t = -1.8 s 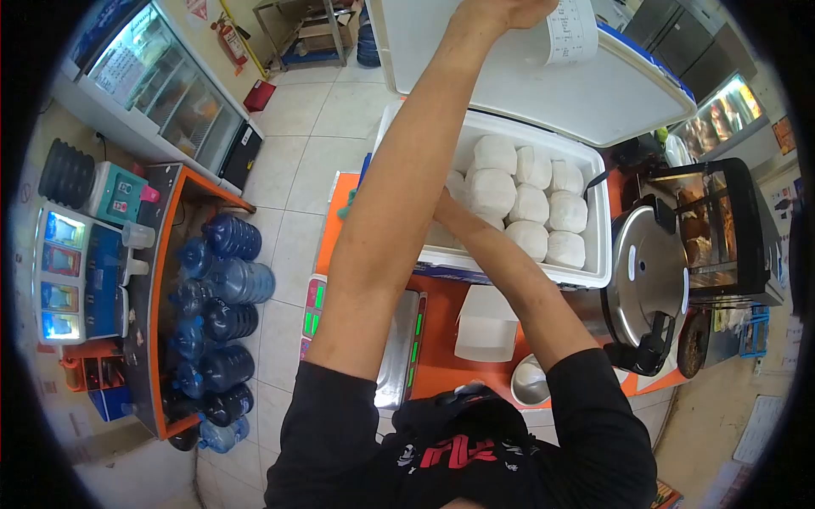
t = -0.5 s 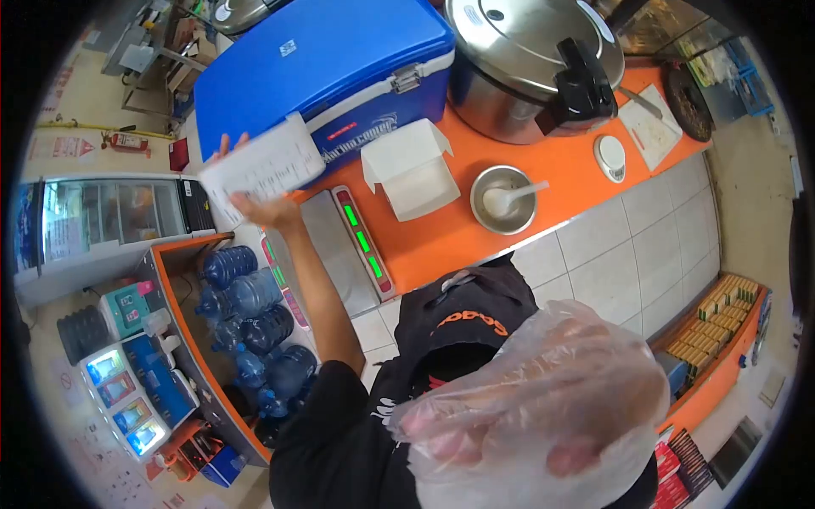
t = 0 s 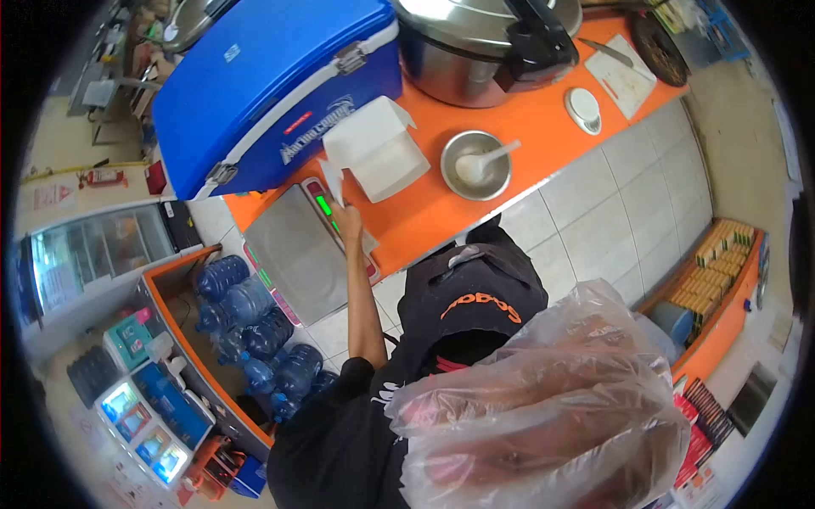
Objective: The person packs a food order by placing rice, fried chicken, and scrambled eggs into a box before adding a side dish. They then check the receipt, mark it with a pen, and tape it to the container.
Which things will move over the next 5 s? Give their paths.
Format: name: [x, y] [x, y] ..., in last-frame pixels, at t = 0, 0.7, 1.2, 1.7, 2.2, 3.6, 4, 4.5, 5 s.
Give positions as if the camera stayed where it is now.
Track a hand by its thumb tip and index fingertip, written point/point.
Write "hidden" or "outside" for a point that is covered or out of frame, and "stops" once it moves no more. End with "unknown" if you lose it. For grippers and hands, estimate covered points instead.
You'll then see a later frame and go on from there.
white paper receipt: [339, 195] [424, 231] [605, 188] [720, 167] [731, 98] hidden hidden hidden hidden
paper-wrapped rice ball: [535, 458] [697, 236] [752, 241] hidden hidden [728, 59] [723, 48] [720, 38] [724, 41]
red and white takeaway box: [378, 151] [355, 173] [597, 167] [678, 115] [699, 61] [667, 54] [702, 40] stops
left hand: [351, 199]/[331, 191] [368, 203]/[358, 216] [596, 162]/[566, 151] [679, 131]/[668, 116] [706, 74]/[699, 68] [687, 64]/[679, 53] [723, 38]/[720, 32] [720, 32]/[716, 32] [714, 31]/[715, 37]
right hand: [543, 358]/[542, 229] [718, 234]/[696, 200] [763, 244]/[751, 226] unknown

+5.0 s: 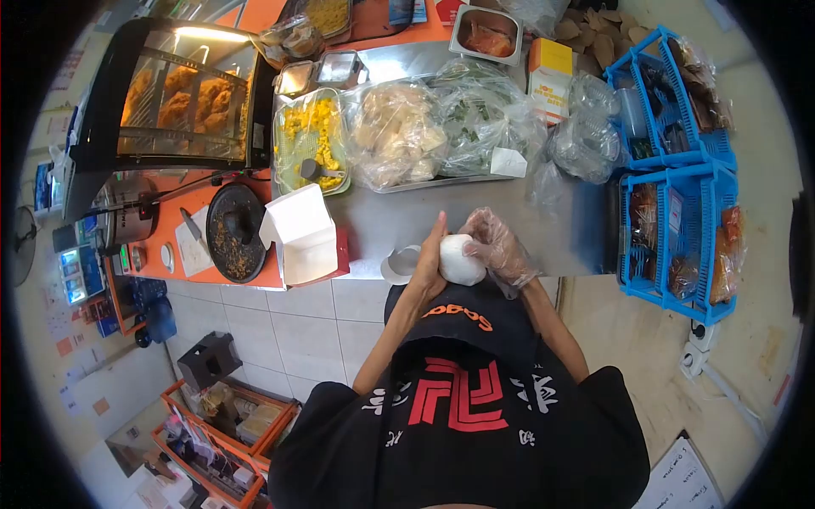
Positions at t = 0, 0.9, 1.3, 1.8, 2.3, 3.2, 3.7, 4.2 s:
paper-wrapped rice ball: [462, 258] [456, 239] [457, 240] [478, 231] [494, 224] [481, 196] [468, 200] [468, 191]
left hand: [437, 217]/[457, 231] [431, 199]/[465, 209] [413, 203]/[450, 207] [459, 213]/[475, 210] [478, 250]/[474, 237] [471, 208]/[468, 181] [482, 243]/[454, 185] [478, 229]/[456, 181]
right hand: [465, 242]/[472, 228] [468, 271]/[477, 234] [467, 269]/[486, 244] [514, 200]/[524, 218] [502, 251]/[519, 194] [500, 225]/[509, 203] [501, 219]/[503, 196] [495, 215]/[505, 201]

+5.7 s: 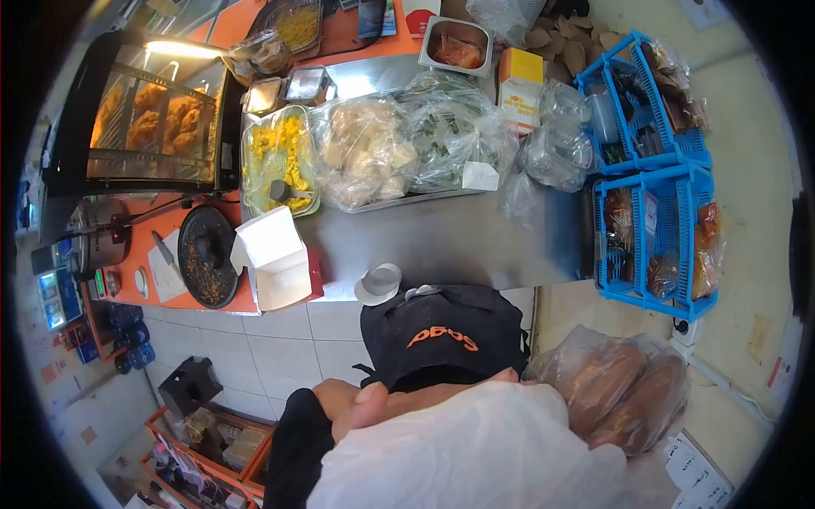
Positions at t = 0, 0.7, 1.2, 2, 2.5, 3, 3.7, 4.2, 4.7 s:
paper-wrapped rice ball: [471, 452] [460, 456] [481, 448] [465, 271] [460, 245] [451, 240] [449, 239] [446, 221] [380, 276]
left hand: [393, 405]/[345, 343] [388, 402]/[361, 350] [397, 395]/[389, 347] [469, 278]/[467, 238] [442, 239]/[447, 216] [431, 245]/[431, 235] [431, 244]/[423, 229] [432, 212]/[438, 207] [359, 266]/[383, 253]
right hand: [590, 375]/[586, 357] [576, 368]/[575, 344] [572, 345]/[572, 315] [477, 241]/[474, 230] [494, 247]/[495, 236] [463, 247]/[468, 232] [462, 215]/[463, 216] [440, 255]/[441, 240] [410, 276]/[413, 274]

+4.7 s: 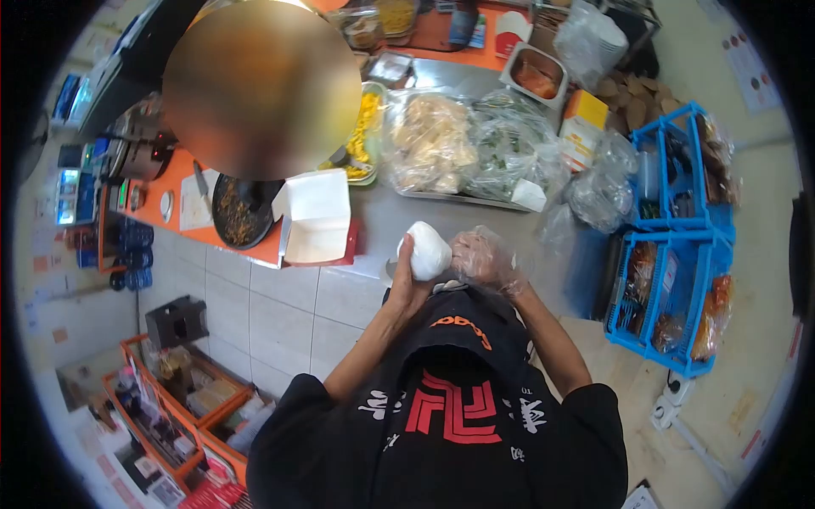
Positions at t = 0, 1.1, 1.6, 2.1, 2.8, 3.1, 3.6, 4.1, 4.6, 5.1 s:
white paper receipt: [382, 268] [396, 229] [210, 317] [169, 307] [103, 214] [99, 214] [95, 202] [87, 200] stops
paper-wrapped rice ball: [427, 251] [331, 221] [241, 252] stops
glass door of food warmer: hidden [169, 110] [169, 110] [169, 110] [158, 124] [129, 143] [84, 181] stops
left hand: [407, 238]/[430, 235] [341, 216]/[323, 218] [203, 316]/[198, 309] [171, 306]/[175, 296] [100, 223]/[106, 203] [95, 215]/[99, 208] [88, 242]/[93, 230] [90, 211]/[82, 207] [87, 209]/[82, 201] [75, 218]/[84, 200]
right hand: [454, 259]/[458, 256] [404, 231]/[414, 209] [215, 314]/[227, 303] [152, 208]/[157, 204] [143, 133]/[140, 135] [120, 169]/[127, 173] [89, 200]/[94, 195] [85, 185]/[87, 182] [122, 143]/[123, 133] [130, 123]/[129, 112]

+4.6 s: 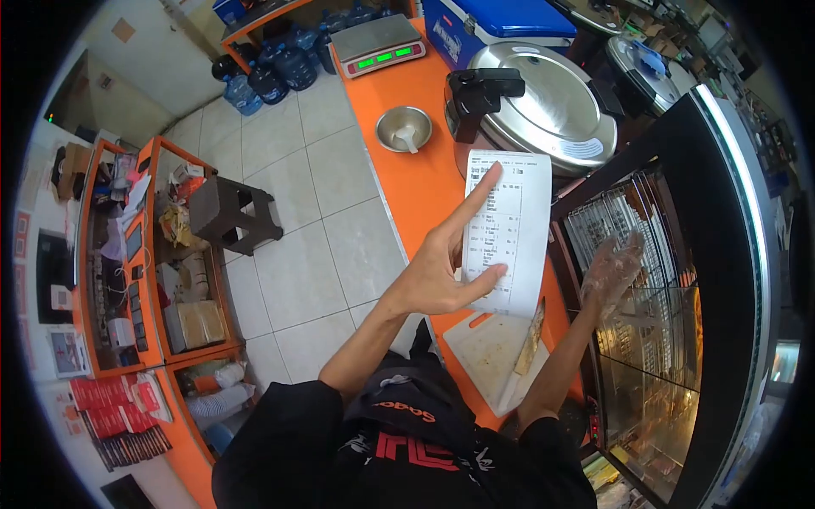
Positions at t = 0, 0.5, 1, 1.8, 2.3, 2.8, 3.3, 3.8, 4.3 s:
white paper receipt: [507, 232] [510, 221] [508, 227] [391, 287] [358, 314] [396, 394] outside outside outside
fried chicken piece: hidden hidden hidden [613, 348] [602, 291] [457, 447] outside [550, 508] outside
glass door of food warmer: [649, 363] [649, 363] [649, 363] [642, 316] [625, 290] [621, 239] stops
left hand: [499, 268]/[495, 172] [443, 217]/[493, 166] [445, 235]/[486, 173] [344, 273]/[374, 256] [321, 305]/[343, 288] [391, 401]/[399, 369] outside outside outside
right hand: [617, 234]/[636, 229] [628, 195]/[649, 192] [636, 192]/[658, 188] [606, 327]/[622, 336] [583, 277]/[605, 280] [457, 447]/[457, 440] outside outside outside

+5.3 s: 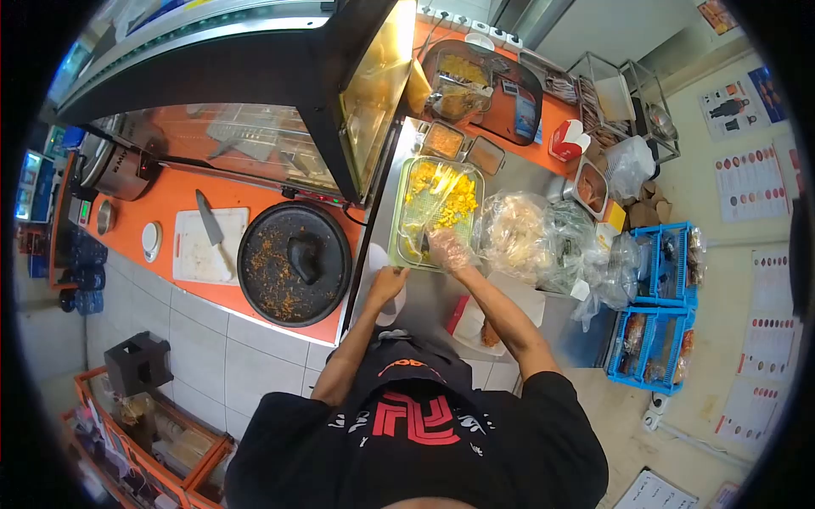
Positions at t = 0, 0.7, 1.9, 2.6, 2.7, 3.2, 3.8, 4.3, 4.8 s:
white paper receipt: [386, 282] [412, 284] [378, 268] [380, 264] [379, 265] [394, 285] [400, 285] [540, 310] [602, 247]
small dark scoop cup: [428, 238] [463, 195] [541, 276] [533, 227] [546, 263] [514, 324] [461, 234] [455, 210] [455, 210]
portion of scrambled egg: hidden hidden [553, 310] [532, 246] [541, 266] [499, 319] stops
left hand: [407, 267]/[402, 274] [413, 254]/[413, 270] [363, 246]/[380, 264] [371, 245]/[384, 263] [371, 246]/[383, 264] [395, 270]/[400, 284] [403, 290]/[407, 277] [536, 327]/[549, 304] [596, 256]/[593, 200]
right hand: [437, 238]/[432, 228] [453, 196]/[461, 194] [552, 291]/[540, 293] [540, 254]/[529, 253] [540, 276]/[534, 274] [505, 333]/[523, 329] [459, 253]/[474, 235] [580, 258]/[581, 254] [561, 242]/[564, 245]

